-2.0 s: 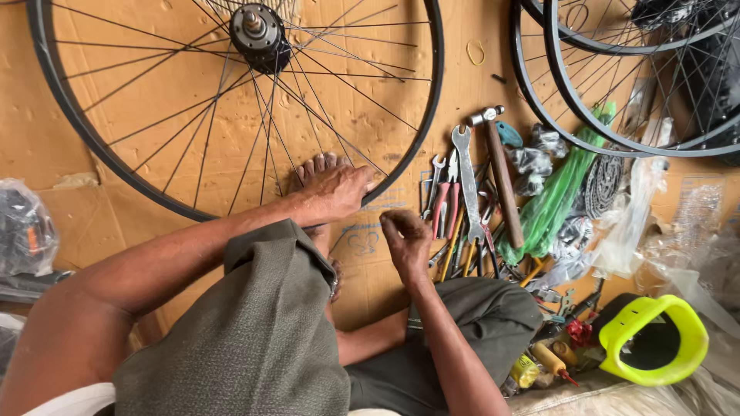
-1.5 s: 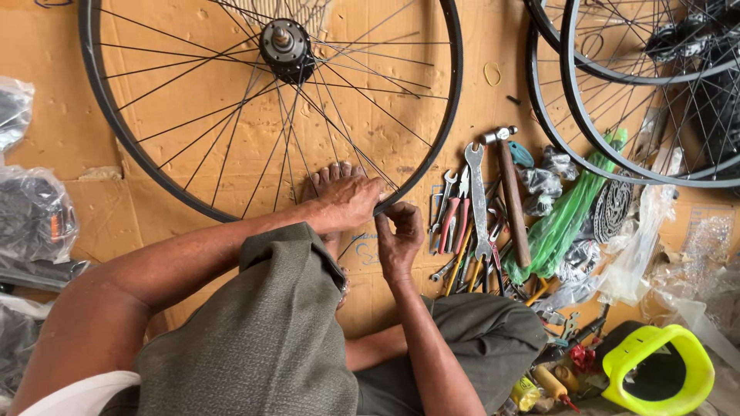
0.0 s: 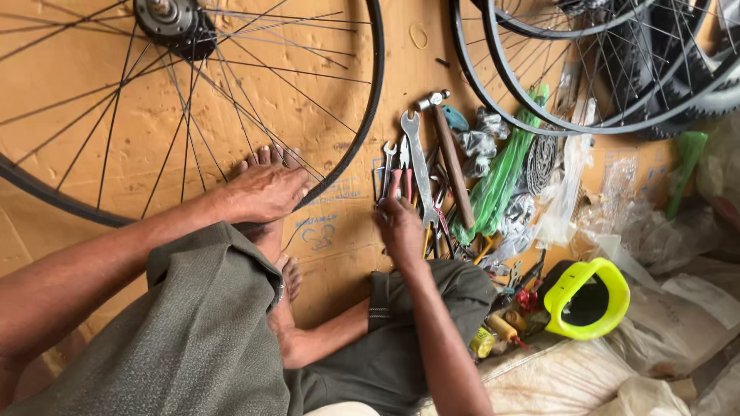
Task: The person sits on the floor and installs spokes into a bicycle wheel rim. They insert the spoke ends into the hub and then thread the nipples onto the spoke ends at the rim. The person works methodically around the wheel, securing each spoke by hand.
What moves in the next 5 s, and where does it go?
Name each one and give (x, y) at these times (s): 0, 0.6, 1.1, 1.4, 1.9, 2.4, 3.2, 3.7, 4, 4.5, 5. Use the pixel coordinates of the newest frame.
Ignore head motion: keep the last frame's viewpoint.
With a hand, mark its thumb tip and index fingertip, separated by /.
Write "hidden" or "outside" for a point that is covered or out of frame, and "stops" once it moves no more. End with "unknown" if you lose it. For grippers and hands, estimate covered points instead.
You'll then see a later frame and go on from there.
black spoked bicycle wheel with silver-topped hub: (173, 21) (183, 16) (185, 22) (195, 37) (190, 16) (189, 15) (187, 14) (185, 16) (188, 9) outside (169, 13)
left hand: (304, 191)/(295, 179) (282, 187)/(294, 149) (308, 188)/(297, 174) (314, 184)/(299, 178) (307, 186)/(301, 181) (309, 187)/(304, 175) (314, 184)/(301, 176) (310, 188)/(303, 188) (307, 190)/(294, 180) (252, 28)/outside (217, 37)/outside
right hand: (377, 211)/(382, 209) (378, 213)/(380, 207) (394, 219)/(394, 213) (382, 224)/(384, 219) (341, 209)/(342, 202) (322, 205)/(331, 199) (319, 202)/(331, 197) (331, 205)/(340, 196) (365, 180)/(367, 169) (318, 181)/(327, 166) (339, 211)/(343, 204)

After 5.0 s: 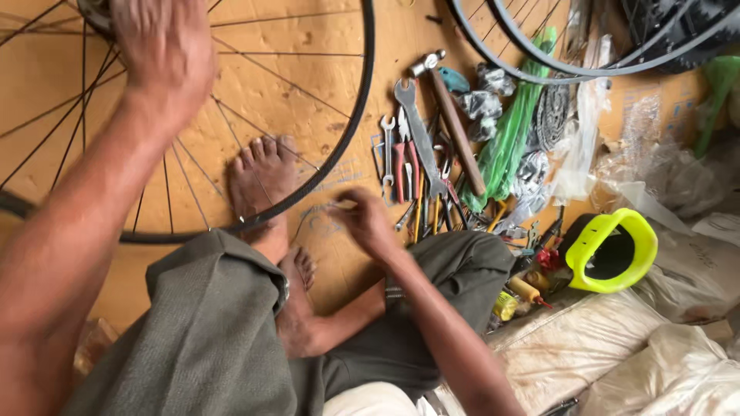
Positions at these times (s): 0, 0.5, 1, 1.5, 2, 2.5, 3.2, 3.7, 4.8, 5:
black spoked bicycle wheel with silver-topped hub: (116, 17) (135, 9) (133, 9) (139, 5) (143, 22) (130, 9) (140, 10) (139, 17) (125, 10) (124, 9)
left hand: (174, 36)/outside (204, 7)/outside (231, 18)/outside (231, 1)/outside (268, 147)/(247, 127) (304, 188)/(298, 180) (307, 183)/(301, 175) (301, 190)/(294, 183) stops
right hand: (337, 202)/(340, 193) (385, 198)/(388, 199) (380, 189)/(387, 189) (375, 181)/(377, 176) (305, 215)/(308, 218) (313, 205)/(319, 205) (314, 201)/(323, 196) (314, 199)/(327, 196) (417, 165)/(431, 148) (428, 163)/(429, 164)

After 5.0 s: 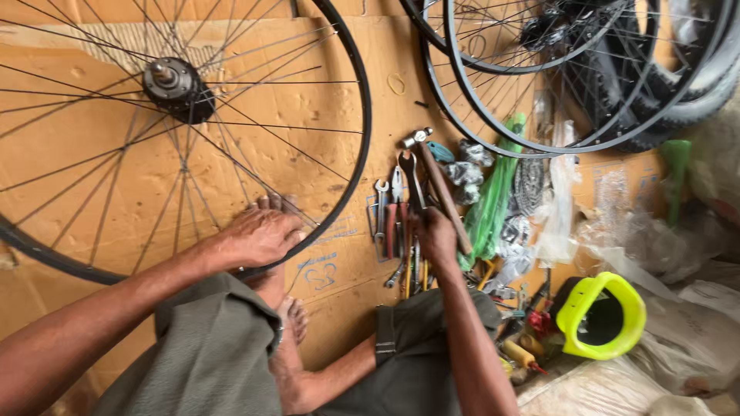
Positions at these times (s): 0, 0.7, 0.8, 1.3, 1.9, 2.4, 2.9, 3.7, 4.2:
black spoked bicycle wheel with silver-topped hub: (177, 89) (189, 100) (194, 105) (178, 105) (187, 113) (191, 140) (195, 111) (192, 107) (199, 104)
large flat steel wrench: (414, 194) (368, 216) (397, 211) (423, 213) stops
red-handled pliers: (397, 214) (397, 214) (397, 214) (393, 213) (417, 191) stops
short steel tube-shaped tool: hidden hidden hidden hidden (399, 239) (393, 214) stops
left hand: (300, 234)/(292, 232) (304, 242)/(305, 231) (302, 248)/(299, 234) (289, 253)/(278, 247) (281, 255)/(270, 250) (280, 260)/(272, 245) (312, 242)/(307, 230) (312, 243)/(303, 238) (318, 239)/(308, 234)
right hand: (417, 218)/(418, 219) (384, 232)/(391, 210) (396, 222)/(402, 209) (378, 249)/(389, 248) (395, 255)/(402, 252) (384, 293)/(386, 289) (361, 291)/(365, 290) (321, 260)/(326, 251) (324, 255)/(334, 249)

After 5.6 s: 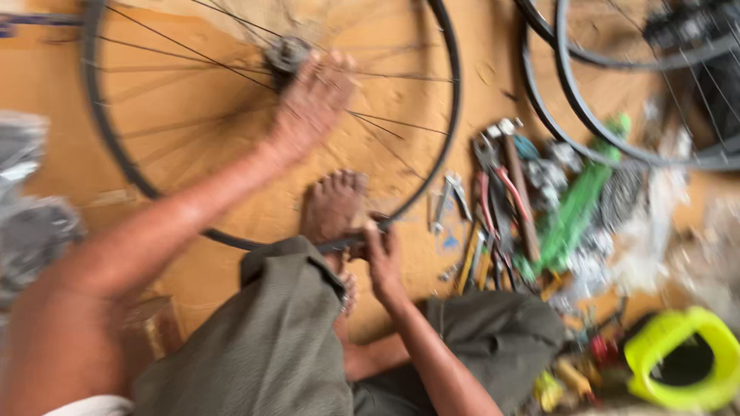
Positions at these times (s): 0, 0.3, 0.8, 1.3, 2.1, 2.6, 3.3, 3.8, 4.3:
black spoked bicycle wheel with silver-topped hub: (287, 64) (302, 93) (285, 75) (288, 59) (289, 57) (294, 56) (297, 64) (286, 62) (373, 122)
left hand: (338, 110)/(354, 77) (349, 143)/(353, 138) (355, 186)/(356, 177) (382, 212)/(375, 202) (381, 209)/(376, 194) (387, 212)/(378, 202) (376, 207)/(366, 203) (371, 209)/(365, 202) (365, 208)/(359, 202)
right hand: (370, 222)/(371, 210) (386, 242)/(389, 231) (438, 278)/(438, 281) (424, 274)/(425, 272) (384, 231)/(394, 226) (386, 231)/(396, 221) (380, 221)/(392, 222) (384, 229)/(393, 226) (389, 261)/(395, 239)

